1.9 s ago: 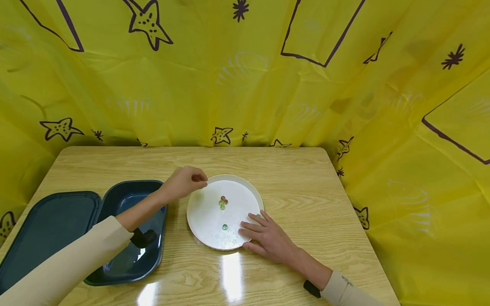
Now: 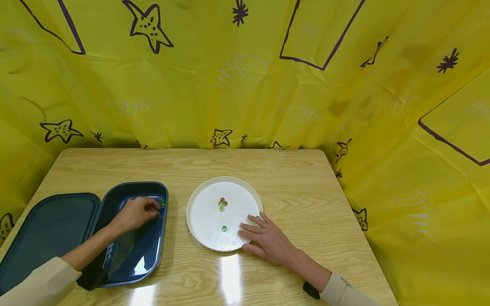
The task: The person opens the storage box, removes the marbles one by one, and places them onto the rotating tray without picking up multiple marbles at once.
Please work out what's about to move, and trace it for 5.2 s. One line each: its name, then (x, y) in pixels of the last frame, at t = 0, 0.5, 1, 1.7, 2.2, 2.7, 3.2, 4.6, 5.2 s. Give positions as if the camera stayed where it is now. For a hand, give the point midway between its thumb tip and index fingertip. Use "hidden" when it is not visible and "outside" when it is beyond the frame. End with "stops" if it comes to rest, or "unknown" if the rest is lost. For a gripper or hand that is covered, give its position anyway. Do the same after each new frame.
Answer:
blue glass marble: (158, 212) (160, 213) (160, 215) (161, 205) (182, 195) (205, 196) (222, 202) (221, 199) (216, 196)
left hand: (162, 214) (164, 214) (165, 217) (163, 206) (185, 197) (208, 198) (224, 203) (222, 200) (218, 192)

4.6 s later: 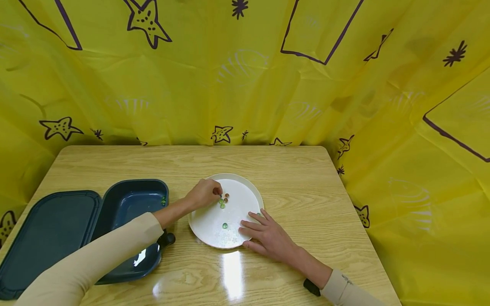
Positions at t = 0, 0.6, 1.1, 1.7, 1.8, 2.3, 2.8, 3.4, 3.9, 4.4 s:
green glass marble: (163, 203) (163, 203) (163, 203) (163, 203) (163, 203) (162, 204) (162, 204) (162, 206) (160, 205) (157, 195)
left hand: (223, 197) (218, 189) (186, 186) (162, 200) (162, 201) (165, 205) (165, 206) (166, 208) (163, 205) (160, 195)

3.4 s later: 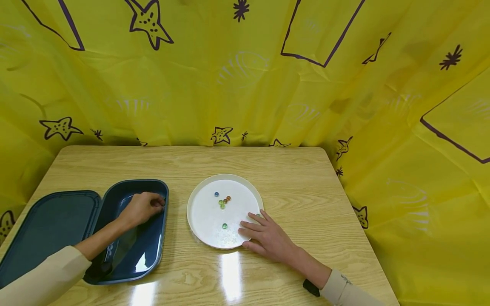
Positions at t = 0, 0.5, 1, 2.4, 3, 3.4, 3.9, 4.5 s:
green glass marble: (162, 207) (160, 205) (158, 195) (215, 192) (219, 197) stops
left hand: (166, 208) (163, 206) (161, 195) (218, 195) (221, 198) stops

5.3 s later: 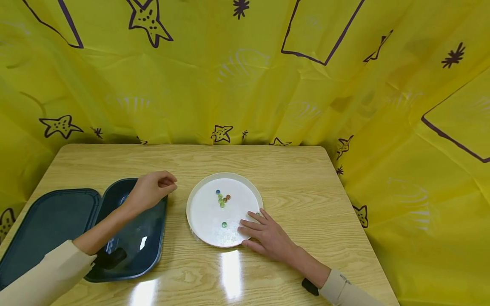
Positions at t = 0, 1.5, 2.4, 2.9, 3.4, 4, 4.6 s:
green glass marble: hidden (162, 197) (159, 194) (165, 185) (194, 189) (214, 197) hidden
left hand: (180, 185) (166, 197) (162, 194) (168, 185) (197, 191) (217, 200) unknown

